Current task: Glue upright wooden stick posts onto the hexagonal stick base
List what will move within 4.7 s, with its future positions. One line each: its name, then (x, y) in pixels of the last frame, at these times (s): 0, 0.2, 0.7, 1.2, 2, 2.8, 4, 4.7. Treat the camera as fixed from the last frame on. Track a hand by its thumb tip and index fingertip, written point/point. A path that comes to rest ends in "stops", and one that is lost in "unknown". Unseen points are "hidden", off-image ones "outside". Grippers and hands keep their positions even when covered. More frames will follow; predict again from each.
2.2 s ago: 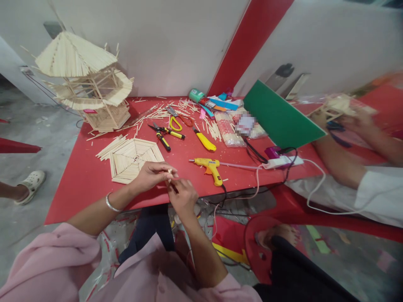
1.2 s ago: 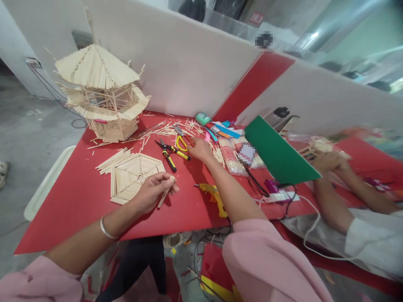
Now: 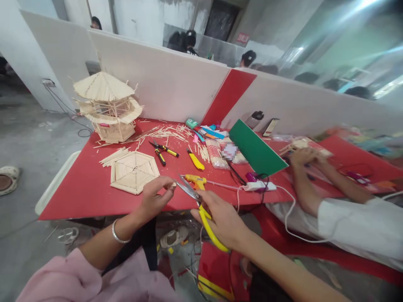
yellow-handled scissors: (201, 208) (205, 222) (212, 231) (204, 227) (210, 218) (207, 229) (205, 230) (196, 178)
glued wooden stick post: (173, 186) (176, 199) (183, 205) (179, 205) (170, 198) (175, 208) (175, 210) (151, 172)
left hand: (174, 186)/(175, 188) (179, 199)/(182, 202) (187, 207)/(189, 214) (182, 207)/(181, 213) (175, 202)/(176, 194) (183, 212)/(181, 216) (185, 216)/(181, 222) (153, 173)/(158, 170)
right hand: (193, 209)/(193, 194) (195, 222)/(194, 205) (201, 230)/(200, 211) (193, 226)/(193, 211) (200, 215)/(200, 199) (195, 229)/(196, 207) (192, 234)/(192, 210) (191, 177)/(194, 174)

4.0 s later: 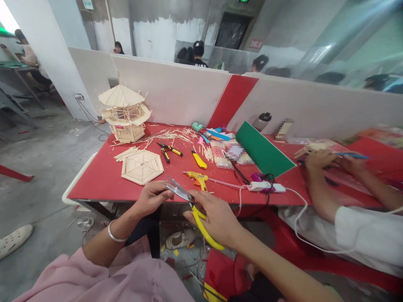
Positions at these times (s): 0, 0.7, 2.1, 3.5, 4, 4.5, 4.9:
yellow-handled scissors: (195, 210) (195, 172) (185, 150) stops
yellow hot glue gun: (200, 179) (200, 179) (200, 179) (200, 179) (200, 179) (199, 174) (184, 168)
glued wooden stick post: (169, 189) (154, 163) (170, 179) (161, 177) (146, 154) (150, 161) (153, 160)
left hand: (175, 191)/(174, 201) (154, 161)/(159, 161) (167, 184)/(170, 187) (161, 176)/(162, 176) (148, 154)/(148, 156) (153, 160)/(153, 162) (154, 159)/(155, 157)
right hand: (184, 212)/(187, 196) (190, 171)/(194, 169) (166, 177)/(167, 177) (164, 180)/(165, 175) (200, 189)/(207, 182) (193, 183)/(198, 181) (175, 173)/(187, 174)

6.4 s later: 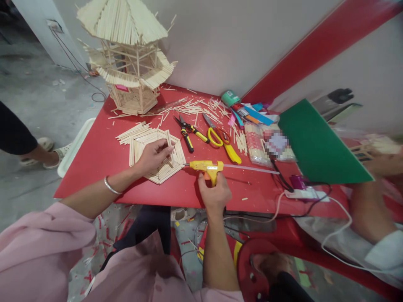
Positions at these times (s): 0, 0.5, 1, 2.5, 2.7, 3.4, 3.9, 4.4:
yellow hot glue gun: (210, 168) (210, 168) (215, 167) (218, 172) (218, 172) (218, 173) (242, 181) (254, 184)
glued wooden stick post: (169, 148) (169, 147) (169, 145) (158, 153) stops
thin wooden stick: hidden hidden hidden hidden hidden (182, 147) (202, 155) (223, 165)
left hand: (174, 148)/(174, 147) (172, 148)/(174, 142) (172, 147)/(172, 145) (130, 132)/(130, 134) (129, 131)/(130, 133) (180, 159)/(174, 159) (192, 174)/(187, 174) (225, 180)/(214, 181)
right hand: (202, 173)/(211, 174) (202, 173)/(211, 174) (206, 171)/(213, 176) (219, 177)/(224, 175) (219, 177)/(224, 174) (213, 177)/(222, 176) (228, 187)/(241, 186) (233, 185)/(235, 184)

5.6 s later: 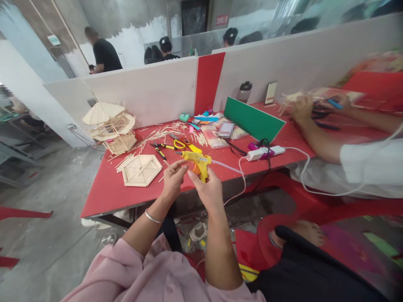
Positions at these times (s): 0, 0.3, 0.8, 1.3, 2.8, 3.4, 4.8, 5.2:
yellow hot glue gun: (199, 160) (199, 160) (215, 159) (206, 163) (185, 167) (186, 167) (194, 164) (195, 164)
thin wooden stick: (181, 165) (182, 166) (186, 177) (168, 168) (166, 162) (165, 164) (167, 167) (167, 168)
left hand: (189, 164)/(187, 162) (193, 164)/(190, 162) (194, 184)/(187, 190) (172, 175)/(173, 179) (160, 171)/(161, 178) (160, 172)/(160, 179) (160, 175)/(160, 182) (160, 176)/(160, 184)
right hand: (189, 171)/(196, 172) (189, 172)/(194, 173) (204, 168)/(210, 170) (194, 170)/(205, 172) (185, 176)/(189, 173) (187, 176)/(190, 173) (194, 174)/(196, 175) (195, 173)/(198, 172)

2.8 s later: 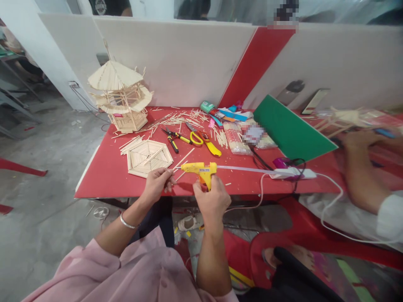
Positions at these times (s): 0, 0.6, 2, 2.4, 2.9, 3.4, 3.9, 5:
yellow hot glue gun: (203, 170) (204, 170) (215, 170) (216, 170) (220, 170) (224, 171) (224, 170) (211, 170)
thin wooden stick: (183, 160) (182, 162) (183, 166) (183, 167) (183, 169) (183, 172) (184, 172) (182, 164)
left hand: (175, 170)/(172, 176) (174, 171)/(171, 177) (174, 174)/(171, 182) (173, 175)/(171, 183) (173, 177)/(170, 184) (173, 178)/(171, 185) (173, 178)/(172, 185) (172, 173)/(173, 179)
right hand: (201, 181)/(207, 178) (203, 181)/(207, 179) (212, 181)/(214, 182) (214, 181)/(216, 180) (217, 182)/(220, 177) (220, 181)/(223, 179) (220, 182)/(223, 179) (210, 181)/(210, 183)

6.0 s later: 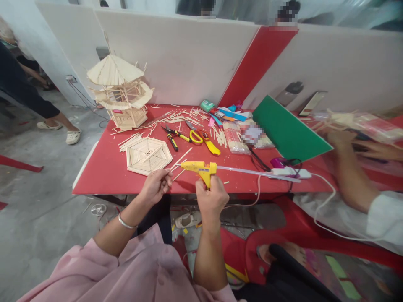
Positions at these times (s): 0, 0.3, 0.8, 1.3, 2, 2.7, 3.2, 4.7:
yellow hot glue gun: (203, 169) (210, 169) (218, 168) (223, 169) (217, 171) (213, 171) stops
thin wooden stick: (180, 160) (181, 162) (184, 165) (184, 166) (177, 165) (172, 159) (184, 160) (192, 173)
thin wooden stick: (179, 174) (179, 174) (179, 174) (179, 174) (179, 174) (182, 170) (191, 164) (196, 175)
left hand: (170, 169)/(170, 175) (171, 171)/(171, 177) (172, 174)/(171, 180) (172, 175)/(171, 181) (168, 176)/(169, 183) (167, 173)/(170, 177) (177, 176)/(175, 187) (182, 185)/(179, 195)
right hand: (206, 181)/(204, 182) (211, 182)/(209, 183) (217, 181)/(216, 180) (221, 182)/(220, 180) (210, 176)/(224, 178) (184, 177)/(184, 176) (185, 169)/(185, 170) (208, 157)/(202, 155)

